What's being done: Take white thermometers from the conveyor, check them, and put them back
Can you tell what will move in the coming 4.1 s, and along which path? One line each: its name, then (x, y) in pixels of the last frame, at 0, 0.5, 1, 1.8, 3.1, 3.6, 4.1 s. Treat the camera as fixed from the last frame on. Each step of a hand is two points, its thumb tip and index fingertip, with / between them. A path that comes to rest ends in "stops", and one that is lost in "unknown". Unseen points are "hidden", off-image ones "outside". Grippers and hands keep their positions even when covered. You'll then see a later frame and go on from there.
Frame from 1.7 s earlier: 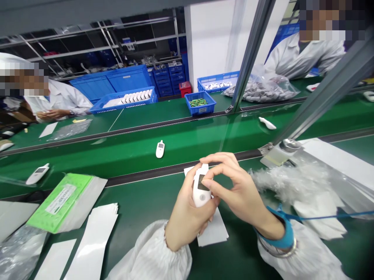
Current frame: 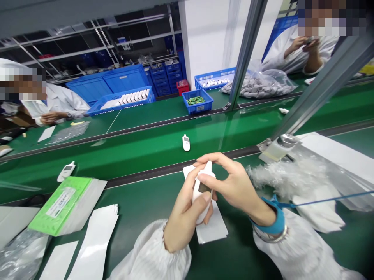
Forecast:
white thermometer: (203, 189) (180, 128) (236, 128) stops
white thermometer: (186, 142) (186, 142) (207, 132) (232, 156) (191, 180) stops
left hand: (212, 189)/(210, 167) (174, 132)/(171, 132) (205, 135)/(201, 134) (240, 177)/(238, 155) (203, 184)/(195, 173) stops
right hand: (197, 176)/(197, 165) (321, 128)/(328, 117) (352, 129)/(354, 117) (236, 147)/(231, 153) (211, 195)/(209, 195) stops

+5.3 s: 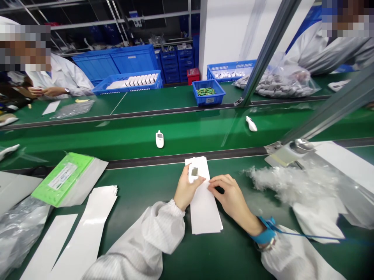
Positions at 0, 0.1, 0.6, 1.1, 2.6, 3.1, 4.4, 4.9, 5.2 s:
white thermometer: (193, 172) (194, 172) (193, 172) (193, 172) (224, 178) (226, 179) (180, 120) (172, 125) (172, 125)
white thermometer: (160, 139) (160, 139) (160, 139) (160, 139) (160, 139) (160, 139) (235, 131) (216, 118) (197, 136)
left hand: (205, 176)/(197, 165) (205, 176)/(197, 165) (205, 176)/(197, 165) (205, 176)/(197, 166) (236, 196)/(220, 159) (236, 198)/(222, 160) (181, 118)/(185, 124) (194, 115)/(193, 115) (214, 137)/(204, 121)
right hand: (211, 186)/(210, 190) (211, 187)/(210, 191) (214, 189)/(213, 192) (212, 193)/(211, 197) (219, 174)/(223, 179) (219, 175)/(224, 180) (235, 129)/(240, 128) (218, 128)/(221, 126) (207, 140)/(206, 131)

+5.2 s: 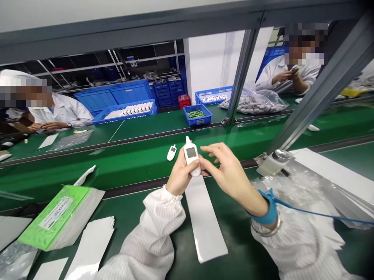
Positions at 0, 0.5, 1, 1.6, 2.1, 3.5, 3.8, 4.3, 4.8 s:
white thermometer: (192, 156) (196, 165) (192, 168) (188, 167) (207, 175) (202, 175) (199, 178) (200, 180) (206, 180)
white wiping cloth: (320, 229) (320, 229) (320, 229) (320, 229) (350, 194) (290, 157) (283, 158) (278, 168) (205, 197)
left hand: (205, 157)/(195, 144) (209, 169)/(192, 146) (207, 171)/(188, 146) (198, 171)/(188, 151) (218, 181)/(202, 154) (214, 181)/(200, 156) (218, 189)/(199, 157) (219, 196)/(202, 159) (226, 203)/(211, 166)
right hand: (200, 161)/(198, 152) (197, 177)/(199, 183) (264, 177)/(269, 179) (361, 191)/(361, 194) outside (284, 154)/(282, 147) (283, 152)/(279, 154) (276, 156)/(274, 151) (212, 186)/(200, 186)

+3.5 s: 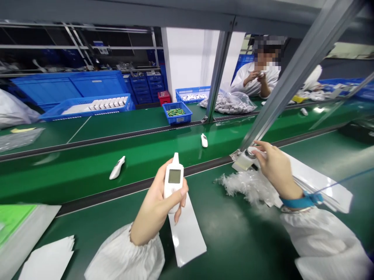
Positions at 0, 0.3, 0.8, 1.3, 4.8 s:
white thermometer: (174, 181) (172, 184) (175, 185) (182, 185) (107, 136)
white thermometer: (117, 168) (117, 168) (117, 168) (117, 168) (180, 154)
white wiping cloth: (257, 154) (253, 155) (249, 167) (179, 203) hidden
left hand: (190, 183)/(176, 157) (193, 192)/(176, 159) (195, 199)/(178, 160) (202, 205)/(188, 167) (191, 136)/(185, 139)
right hand: (253, 151)/(252, 145) (252, 149)/(249, 151) (247, 154)/(245, 149) (188, 189)/(175, 191) (216, 190)/(212, 175)

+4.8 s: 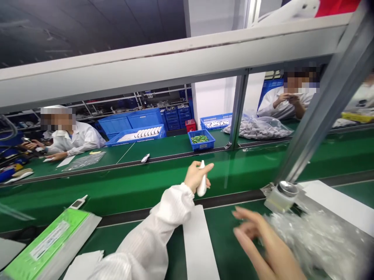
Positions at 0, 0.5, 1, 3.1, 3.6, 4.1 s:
white thermometer: (202, 180) (186, 205) (189, 203) (132, 193) (126, 218) (179, 238)
white thermometer: (78, 203) (78, 203) (78, 203) (133, 201) (135, 228) (132, 230)
left hand: (214, 163)/(209, 165) (194, 199)/(193, 187) (204, 211)/(195, 185) (135, 198)/(133, 196) (133, 228)/(128, 225) (194, 242)/(188, 234)
right hand: (240, 231)/(236, 210) (187, 209)/(185, 212) (201, 195)/(199, 197) unknown

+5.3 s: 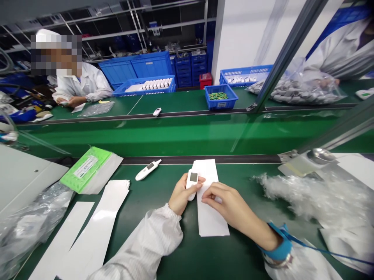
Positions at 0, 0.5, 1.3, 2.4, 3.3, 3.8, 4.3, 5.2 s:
white thermometer: (192, 181) (216, 179) (222, 181) (223, 187) (187, 119) (186, 124) stops
white thermometer: (148, 170) (148, 170) (148, 170) (148, 170) (148, 170) (148, 170) (166, 159) (235, 165)
left hand: (204, 182)/(200, 177) (236, 193)/(221, 170) (238, 198)/(225, 174) (230, 189)/(229, 179) (186, 118)/(187, 122) (169, 136)/(166, 135) (174, 163)/(168, 162) (223, 176)/(219, 158)
right hand: (204, 198)/(205, 203) (223, 179)/(224, 185) (224, 175)/(225, 183) (228, 169)/(239, 166) (301, 144)/(303, 132) unknown

